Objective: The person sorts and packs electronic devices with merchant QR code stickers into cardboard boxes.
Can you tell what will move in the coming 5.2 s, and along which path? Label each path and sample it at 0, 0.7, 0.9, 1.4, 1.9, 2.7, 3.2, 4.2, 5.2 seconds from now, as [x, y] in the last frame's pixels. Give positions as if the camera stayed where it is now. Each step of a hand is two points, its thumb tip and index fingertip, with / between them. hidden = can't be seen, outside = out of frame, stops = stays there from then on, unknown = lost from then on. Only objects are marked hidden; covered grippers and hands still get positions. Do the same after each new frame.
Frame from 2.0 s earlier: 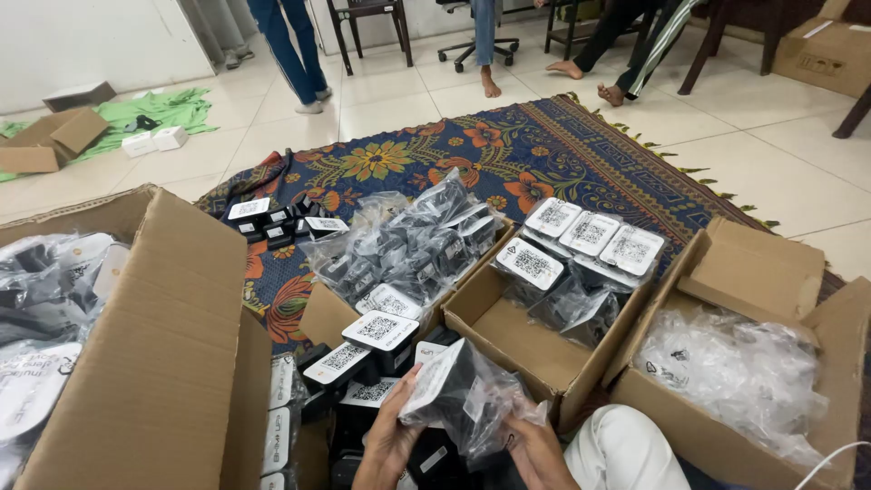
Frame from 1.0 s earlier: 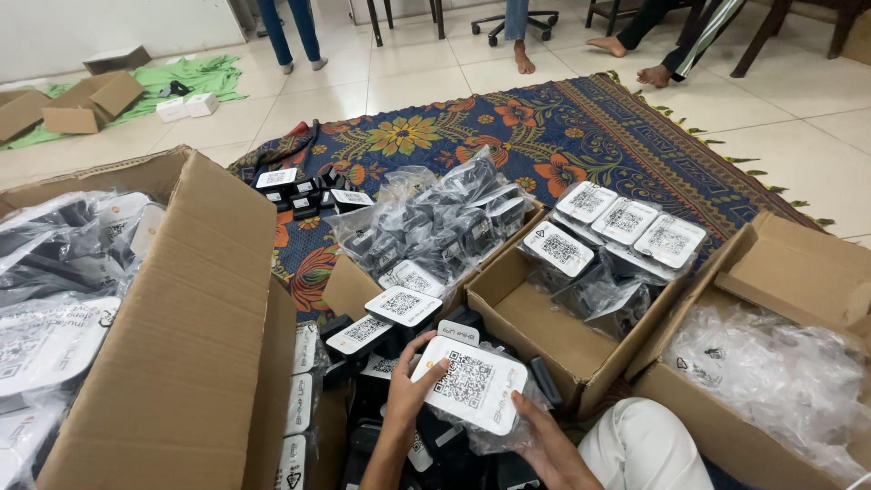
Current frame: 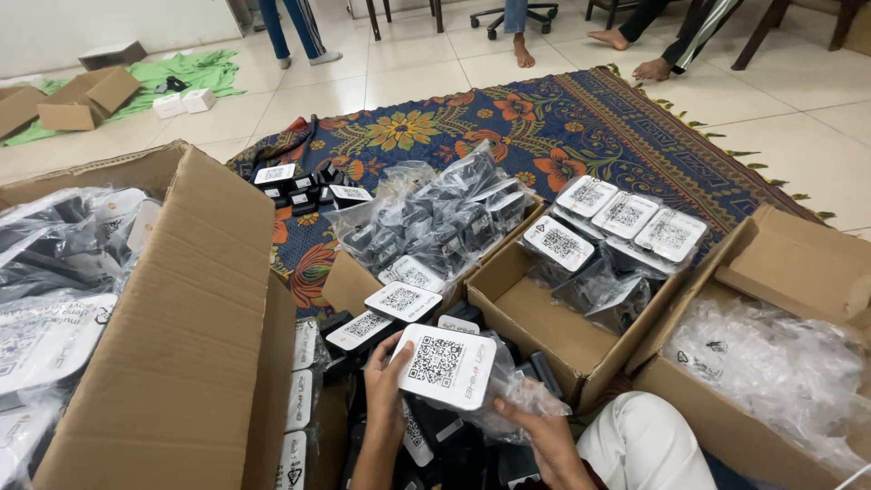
black device with white QR face: [446, 367] [457, 369] [459, 366] [460, 367] [454, 355] [389, 316] [348, 286] hidden [291, 305]
clear plastic bag: [520, 402] [514, 402] [507, 405] [507, 402] [505, 404] [397, 376] [361, 288] [357, 304] [504, 393]
left hand: [411, 344]/[408, 334] [423, 349]/[424, 347] [424, 350]/[423, 348] [429, 352]/[426, 352] [421, 349]/[429, 352] [367, 344]/[351, 339] [372, 342]/[359, 330] [374, 336]/[361, 343] [492, 399]/[485, 367]
right hand: [499, 403]/[503, 385] [525, 398]/[513, 378] [530, 379]/[502, 375] [511, 389]/[511, 377] [511, 393]/[507, 380] [382, 347]/[380, 342] [366, 291]/[360, 271] [367, 305]/[347, 288] [502, 403]/[503, 369]

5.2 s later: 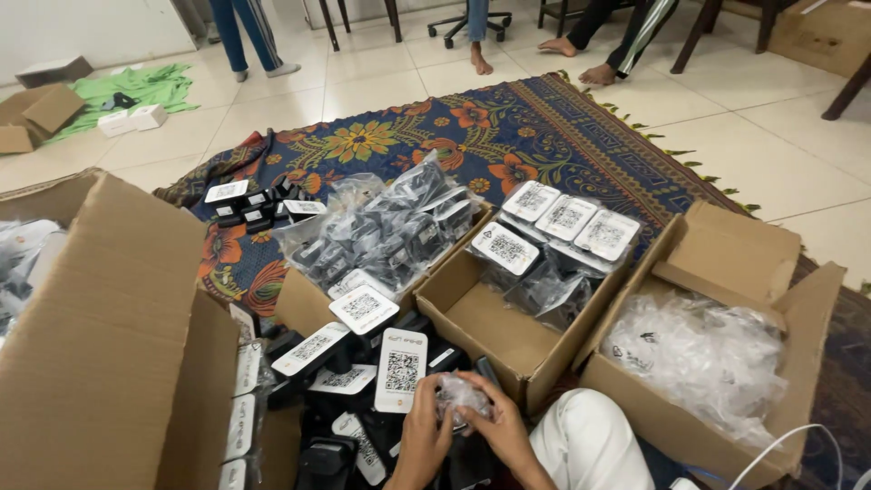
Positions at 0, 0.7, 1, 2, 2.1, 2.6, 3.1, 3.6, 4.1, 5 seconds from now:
clear plastic bag: [461, 400] [698, 381] [661, 382] hidden hidden hidden hidden hidden hidden hidden
black device with white QR face: [504, 250] [504, 250] [504, 250] [504, 250] [504, 250] [504, 250] [504, 250] [506, 244] [492, 264] [422, 376]
clear plastic bag: [501, 259] [501, 259] [501, 259] [501, 259] [501, 259] [501, 259] [501, 259] [502, 246] [496, 266] [426, 384]
left hand: [450, 407]/[442, 376] [675, 394]/[696, 359] [672, 391]/[665, 380] [663, 361]/[640, 382] [656, 361]/[638, 386] [590, 377]/[599, 353] [460, 289]/[474, 260] [514, 271]/[531, 237] [488, 301]/[461, 242] [396, 354]/[424, 350]
right hand: [459, 410]/[460, 376] [671, 377]/[693, 364] [666, 388]/[669, 363] [650, 385]/[656, 377] [648, 383]/[653, 376] [603, 333]/[604, 328] [523, 315]/[522, 317] [520, 317]/[521, 316] [520, 314]/[519, 314] [534, 339]/[533, 339]

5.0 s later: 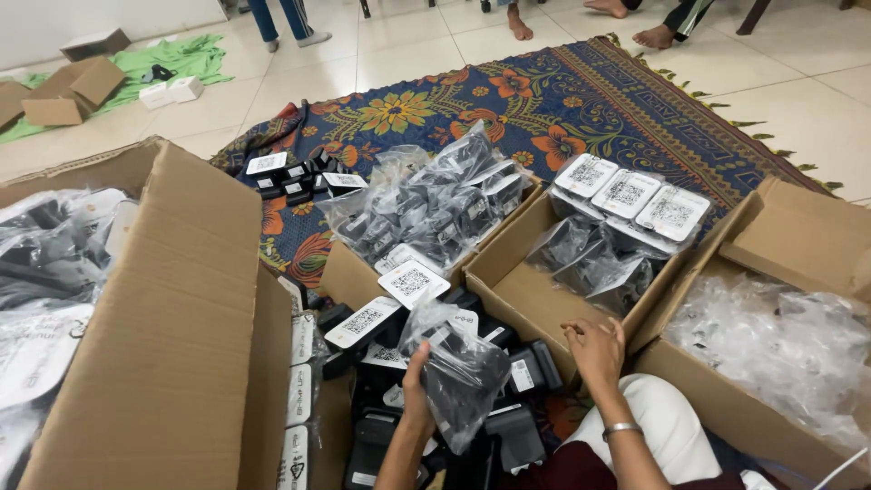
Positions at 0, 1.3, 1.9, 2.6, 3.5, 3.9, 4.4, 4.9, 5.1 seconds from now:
black device with white QR face: [452, 367] [492, 376] [472, 393] [508, 393] [498, 378] [469, 372] [461, 376] [479, 363] [485, 365]
clear plastic bag: [456, 376] [495, 387] [477, 407] [510, 404] [533, 373] [513, 378] [481, 422] [490, 399] [497, 401]
left hand: [424, 343]/[453, 338] [481, 361]/[497, 363] [433, 336]/[477, 346] [485, 364]/[493, 355] [458, 340]/[476, 348] [431, 332]/[451, 335] [410, 328]/[463, 326] [470, 347]/[469, 329] [480, 355]/[475, 336]
right hand: [568, 329]/[567, 328] [489, 412]/[494, 350] [476, 437]/[480, 389] [496, 420]/[511, 335] [563, 367]/[532, 360] [512, 391]/[552, 322] [507, 415]/[495, 379] [516, 398]/[524, 367] [515, 401]/[526, 365]

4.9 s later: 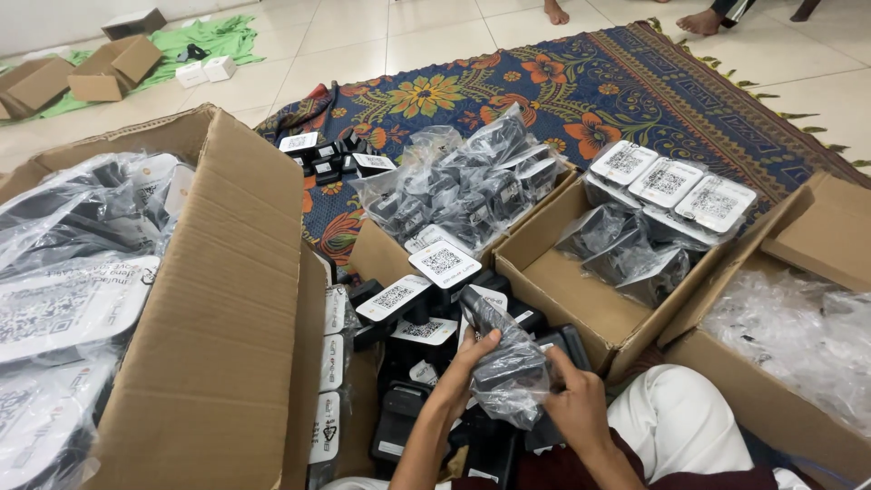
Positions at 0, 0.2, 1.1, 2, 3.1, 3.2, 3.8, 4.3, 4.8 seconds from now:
black device with white QR face: [501, 346] [506, 348] [500, 349] [486, 347] [399, 305] [404, 311] [427, 334] [413, 369] [413, 369]
clear plastic bag: [510, 381] [517, 384] [506, 379] [510, 380] [503, 396] [500, 396] [499, 398] [500, 365] [520, 349]
left hand: [492, 331]/[490, 315] [501, 339]/[496, 322] [479, 329]/[481, 320] [468, 320]/[485, 313] [437, 314]/[365, 294] [438, 324]/[369, 290] [447, 364]/[399, 310] [480, 337]/[459, 310] [509, 352]/[502, 328]
right hand: [535, 384]/[544, 354] [534, 387]/[547, 352] [527, 390]/[532, 352] [531, 388]/[523, 371] [511, 402]/[509, 387] [509, 403]/[507, 390] [507, 402]/[505, 389] [511, 379]/[515, 364] [520, 352]/[531, 332]

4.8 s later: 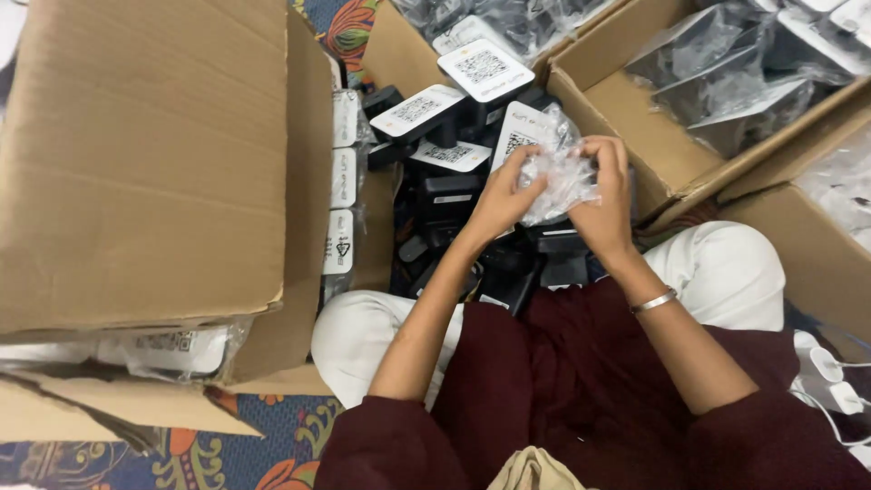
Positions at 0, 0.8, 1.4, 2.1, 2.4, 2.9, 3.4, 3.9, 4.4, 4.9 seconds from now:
clear plastic bag: [558, 177] [492, 155] [770, 146] [777, 201] [770, 182] hidden hidden hidden hidden hidden
black device with white QR face: [746, 106] [746, 106] [746, 106] [746, 106] [746, 106] [746, 106] [737, 66] [750, 81] [572, 156] [550, 170]
clear plastic bag: [742, 101] [742, 101] [742, 101] [742, 101] [742, 101] [742, 101] [733, 63] [739, 70] [563, 149] [540, 164]
left hand: [544, 180]/[539, 154] [467, 159]/[474, 122] [748, 157]/[742, 119] [767, 216]/[778, 195] [770, 179]/[788, 162] [721, 117]/[779, 79] [721, 119]/[751, 99] [687, 94]/[683, 69] [526, 156]/[512, 135] [509, 160]/[492, 145]
right hand: [559, 179]/[579, 156] [531, 209]/[558, 146] [758, 167]/[787, 116] [779, 204]/[763, 206] [732, 190]/[723, 196] [748, 182]/[745, 187] [757, 180]/[752, 181] [786, 166]/[795, 155] [803, 143]/[807, 135] [592, 167]/[580, 143]

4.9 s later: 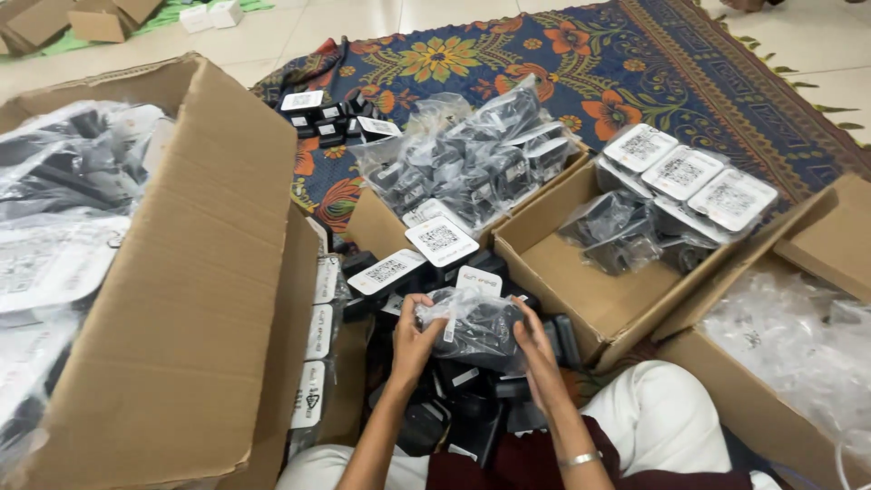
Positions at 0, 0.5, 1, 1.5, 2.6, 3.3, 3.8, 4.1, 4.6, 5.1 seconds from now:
black device with white QR face: [476, 328] [483, 336] [502, 308] [450, 333] [471, 324] [463, 331] [484, 347] [486, 344] [484, 323] [483, 345]
clear plastic bag: [468, 323] [475, 327] [491, 297] [439, 341] [468, 351] [472, 387] [473, 401] [476, 397] [487, 380] [479, 398]
left hand: [447, 317]/[432, 304] [430, 301]/[443, 292] [413, 291]/[416, 285] [418, 296]/[446, 299] [453, 318]/[475, 320] [423, 298]/[456, 298] [481, 340]/[492, 337] [490, 349]/[492, 329] [459, 315]/[482, 317] [476, 328]/[485, 326]
right hand: [514, 324]/[508, 301] [529, 357]/[508, 346] [540, 339]/[525, 326] [475, 380]/[449, 352] [477, 374]/[473, 350] [486, 381]/[493, 368] [475, 390]/[469, 316] [471, 387]/[467, 327] [485, 373]/[488, 338] [464, 392]/[486, 321]

